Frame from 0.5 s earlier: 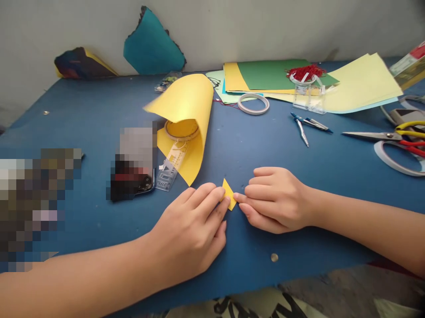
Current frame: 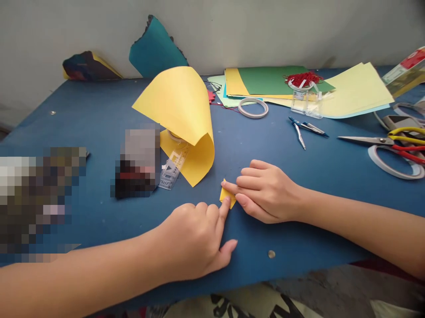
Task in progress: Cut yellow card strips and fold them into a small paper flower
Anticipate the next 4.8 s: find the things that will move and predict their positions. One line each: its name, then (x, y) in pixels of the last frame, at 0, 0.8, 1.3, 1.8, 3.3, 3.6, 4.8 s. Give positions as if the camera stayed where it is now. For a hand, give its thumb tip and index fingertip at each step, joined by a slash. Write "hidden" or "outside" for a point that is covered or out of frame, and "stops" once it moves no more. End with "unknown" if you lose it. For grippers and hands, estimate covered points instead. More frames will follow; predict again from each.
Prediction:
small folded yellow paper piece: (227, 196) (226, 197) (221, 192) (212, 188) (207, 181) (206, 178) (212, 181)
left hand: (230, 241)/(228, 204) (219, 202)/(219, 199) (217, 198)/(217, 196) (206, 181)/(220, 177) (208, 180)/(194, 198) (205, 175)/(199, 195) (205, 180)/(195, 199)
right hand: (238, 197)/(226, 191) (225, 208)/(222, 192) (228, 195)/(227, 193) (214, 190)/(211, 186) (211, 174)/(225, 174) (208, 187)/(220, 188) (214, 178)/(223, 186)

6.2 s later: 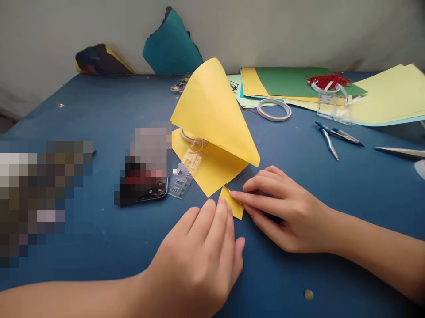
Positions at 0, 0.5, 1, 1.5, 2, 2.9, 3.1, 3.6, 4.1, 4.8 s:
small folded yellow paper piece: (232, 203) (230, 207) (231, 218) stops
left hand: (239, 239)/(237, 217) (235, 239)/(229, 237) (237, 260)/(236, 239) (238, 254)/(237, 240) (240, 252)/(239, 238) (241, 251)/(240, 235) (241, 250)/(239, 237) (242, 249)/(240, 233) (242, 250)/(236, 237) (243, 253)/(239, 237)
right hand: (250, 210)/(233, 201) (251, 220)/(236, 209) (255, 227)/(236, 221) (256, 219)/(234, 210) (248, 222)/(228, 209) (256, 232)/(237, 220) (249, 224)/(231, 214) (248, 222)/(227, 199) (245, 232)/(228, 209) (249, 232)/(229, 213)

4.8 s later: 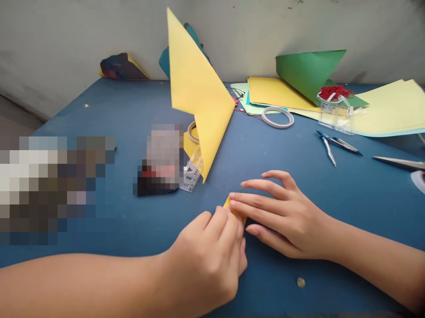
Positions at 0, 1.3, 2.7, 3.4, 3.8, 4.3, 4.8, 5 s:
small folded yellow paper piece: (234, 209) (234, 208) (238, 214) (235, 211) (238, 212) stops
left hand: (244, 240)/(241, 229) (245, 240)/(239, 224) (229, 221)/(230, 221) (238, 224)/(227, 212) (237, 223)/(235, 212) (237, 222)/(238, 211) (242, 236)/(241, 215) (243, 238)/(240, 216)
right hand: (250, 223)/(233, 206) (254, 230)/(241, 213) (250, 215)/(241, 215) (249, 223)/(244, 220) (250, 222)/(242, 217) (250, 222)/(244, 223) (251, 220)/(244, 220) (250, 221)/(243, 219)

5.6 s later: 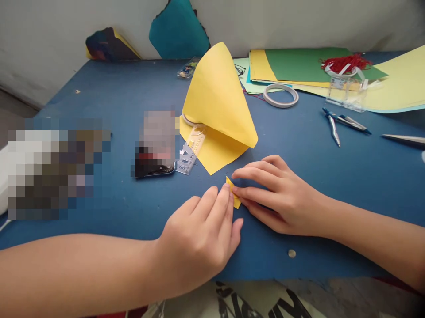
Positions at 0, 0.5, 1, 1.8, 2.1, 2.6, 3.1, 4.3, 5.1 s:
left hand: (238, 217)/(235, 197) (238, 217)/(234, 203) (232, 207)/(224, 185) (230, 206)/(231, 193) (229, 208)/(231, 198) (227, 207)/(225, 210) (228, 208)/(227, 206) (227, 186)/(221, 194) (226, 190)/(225, 182)
right hand: (246, 200)/(235, 195) (248, 199)/(239, 197) (246, 203)/(238, 199) (242, 207)/(235, 198) (247, 203)/(236, 195) (247, 200)/(236, 196) (248, 202)/(239, 198) (248, 211)/(241, 208) (247, 210)/(240, 209)

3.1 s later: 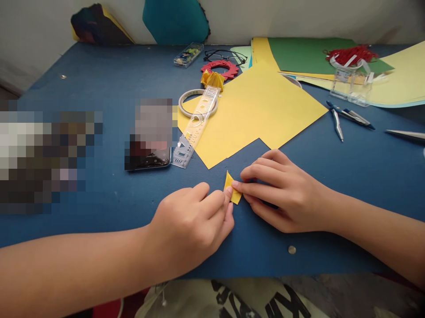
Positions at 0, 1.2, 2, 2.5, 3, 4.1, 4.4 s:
left hand: (227, 204)/(226, 202) (226, 181)/(219, 188) (225, 184)/(224, 176) (222, 191)/(226, 180) (222, 192)/(227, 181) (224, 206)/(213, 209) (225, 210)/(218, 211)
right hand: (249, 198)/(238, 193) (248, 206)/(240, 204) (247, 206)/(240, 204) (247, 206)/(237, 202) (248, 207)/(240, 204) (247, 209)/(239, 208) (248, 209)/(239, 208)

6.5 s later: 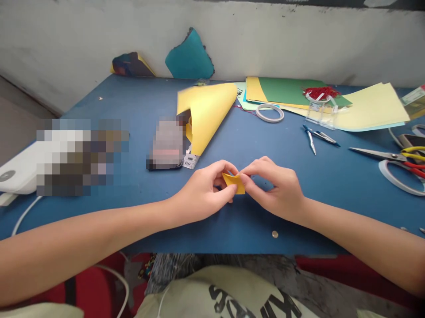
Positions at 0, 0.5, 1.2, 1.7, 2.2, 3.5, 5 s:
small folded yellow paper piece: (234, 183) (230, 188) (228, 188) (229, 184) (231, 178) (231, 180) (230, 176)
left hand: (239, 184)/(238, 179) (233, 182)/(229, 191) (232, 185)/(232, 187) (227, 182)/(233, 176) (239, 180)/(234, 184) (240, 185)/(232, 195) (242, 180)/(234, 188)
right hand: (243, 176)/(242, 182) (245, 185)/(231, 183) (244, 191)/(241, 196) (245, 190)/(242, 194) (239, 183)/(240, 176) (238, 188)/(246, 186) (243, 185)/(244, 184)

